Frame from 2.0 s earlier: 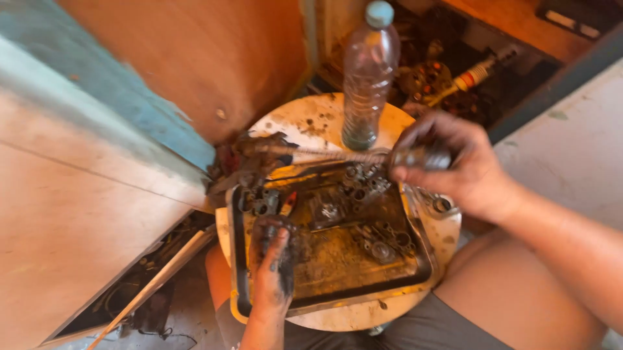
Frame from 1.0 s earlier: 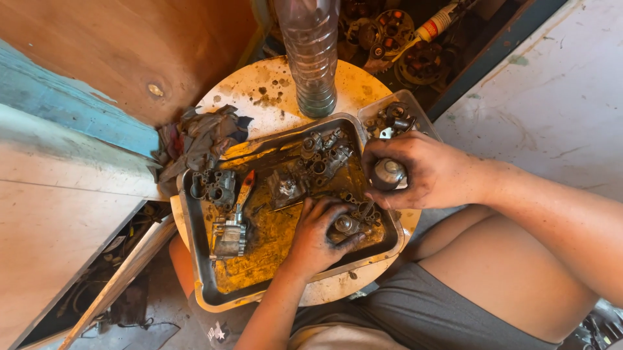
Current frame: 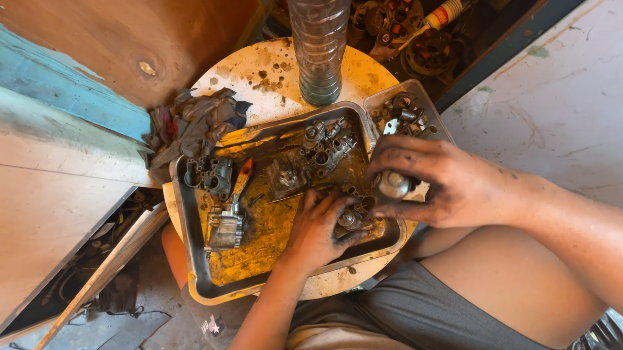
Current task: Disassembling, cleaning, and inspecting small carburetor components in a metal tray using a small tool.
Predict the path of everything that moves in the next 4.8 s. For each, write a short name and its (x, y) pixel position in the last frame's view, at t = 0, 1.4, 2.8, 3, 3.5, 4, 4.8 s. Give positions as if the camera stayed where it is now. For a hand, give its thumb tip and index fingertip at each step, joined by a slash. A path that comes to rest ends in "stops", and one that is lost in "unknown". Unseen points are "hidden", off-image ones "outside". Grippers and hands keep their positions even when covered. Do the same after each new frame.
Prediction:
long screwdriver with dark handle: (391, 185) (272, 224) (262, 226) (257, 227) (272, 232) (275, 229) (278, 226)
dark cylindrical carburetor part with cream connector: (349, 221) (296, 229) (276, 241) (276, 237) (279, 245) stops
left hand: (363, 238)/(354, 200) (311, 232)/(288, 219) (295, 227)/(301, 221) (306, 227)/(295, 218) (304, 234)/(306, 220) (311, 234)/(307, 222) (299, 232)/(301, 219)
right hand: (376, 218)/(365, 181) (308, 243)/(264, 225) (289, 244)/(258, 229) (283, 253)/(262, 232) (285, 252)/(261, 232) (291, 247)/(264, 235) (296, 237)/(262, 225)

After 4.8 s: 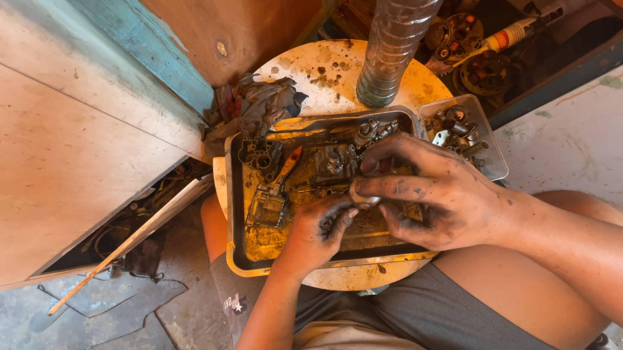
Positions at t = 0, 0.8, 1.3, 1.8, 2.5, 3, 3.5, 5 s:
long screwdriver with dark handle: (365, 193) (368, 203) (373, 198) (368, 190) (373, 195) (376, 195) (375, 191) (410, 164)
left hand: (355, 214)/(359, 203) (360, 213)/(358, 202) (359, 215)/(363, 204) (363, 215)/(363, 202) (363, 214)/(361, 205) (362, 214)/(362, 205) (362, 214)/(362, 206) (343, 212)/(336, 203)
right hand: (376, 208)/(355, 189) (387, 219)/(347, 200) (388, 205)/(356, 193) (371, 213)/(357, 173) (380, 215)/(344, 181) (382, 214)/(343, 178) (377, 211)/(346, 170) (395, 180)/(385, 139)

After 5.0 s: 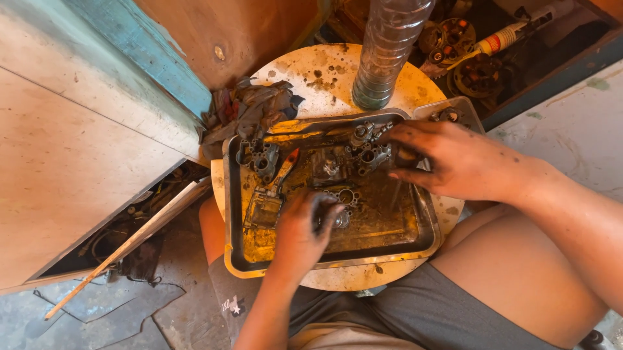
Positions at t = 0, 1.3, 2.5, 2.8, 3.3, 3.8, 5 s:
long screwdriver with dark handle: (404, 163) (392, 181) (394, 166) stops
dark cylindrical carburetor part with cream connector: (336, 216) (325, 219) (316, 231) (301, 230) (307, 221) (305, 219) (302, 221)
left hand: (339, 211)/(332, 202) (332, 230)/(320, 212) (298, 224)/(314, 208) (300, 230)/(285, 212) (317, 232)/(294, 223) (314, 229)/(295, 220) (314, 233)/(288, 226)
right hand: (389, 178)/(379, 139) (392, 189)/(388, 163) (329, 245)/(309, 220) (324, 232)/(301, 222) (346, 209)/(326, 206) (350, 200)/(328, 212) (335, 201)/(329, 207)

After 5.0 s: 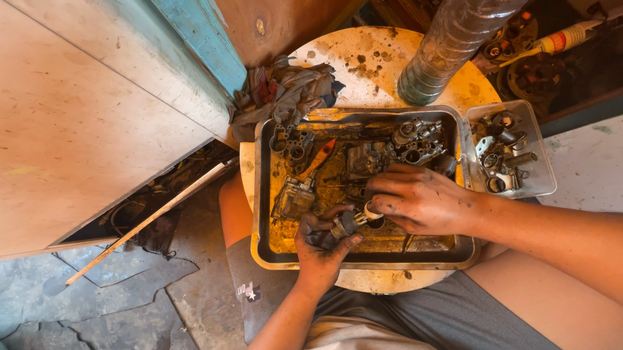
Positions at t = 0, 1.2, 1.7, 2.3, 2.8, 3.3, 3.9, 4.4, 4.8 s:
left hand: (357, 237)/(328, 226) (350, 240)/(318, 235) (350, 239)/(316, 232) (341, 225)/(322, 220) (341, 219)/(335, 216) (341, 218)/(337, 213) (343, 224)/(331, 217) (343, 225)/(332, 221) (343, 225)/(334, 222)
right hand: (384, 206)/(379, 212) (375, 229)/(366, 211) (375, 227)/(369, 211) (376, 220)/(360, 204) (378, 212)/(354, 200) (379, 225)/(355, 214) (384, 229)/(357, 214) (382, 229)/(357, 218) (382, 230)/(357, 220)

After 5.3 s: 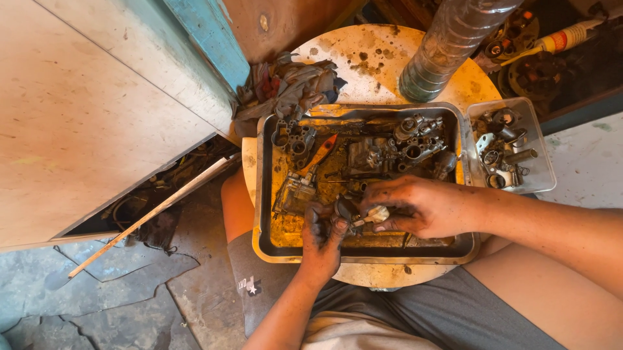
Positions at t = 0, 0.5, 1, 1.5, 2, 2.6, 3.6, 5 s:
left hand: (342, 218)/(331, 212) (341, 220)/(335, 216) (343, 222)/(336, 218) (342, 224)/(333, 211) (359, 226)/(341, 197) (371, 232)/(359, 219) (371, 236)/(358, 216) (356, 227)/(352, 214)
right hand: (383, 222)/(351, 211) (379, 230)/(355, 215) (379, 232)/(355, 217) (381, 234)/(356, 219) (378, 215)/(362, 205) (386, 218)/(363, 211) (383, 230)/(361, 217) (375, 217)/(368, 213)

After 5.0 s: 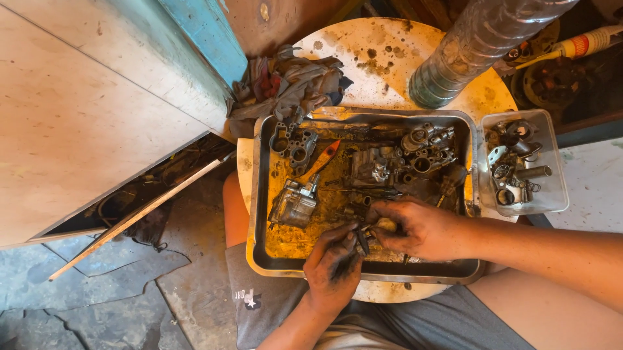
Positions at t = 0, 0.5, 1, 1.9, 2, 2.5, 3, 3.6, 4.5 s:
dark cylindrical carburetor part with cream connector: (360, 240) (354, 240) (354, 236) (356, 238) (357, 237) (351, 232) (355, 239) (353, 240) (341, 230)
left hand: (359, 252)/(355, 239) (364, 247)/(343, 240) (367, 251)/(343, 229) (362, 253)/(357, 223) (360, 251)/(354, 219) (349, 241)/(344, 215) (360, 249)/(355, 223) (360, 251)/(355, 219) (337, 235)/(331, 206)
right hand: (379, 239)/(372, 235) (389, 241)/(368, 220) (388, 246)/(369, 224) (383, 255)/(360, 227) (385, 257)/(360, 228) (390, 252)/(365, 221) (393, 250)/(370, 238) (391, 250)/(370, 241) (377, 249)/(370, 239)

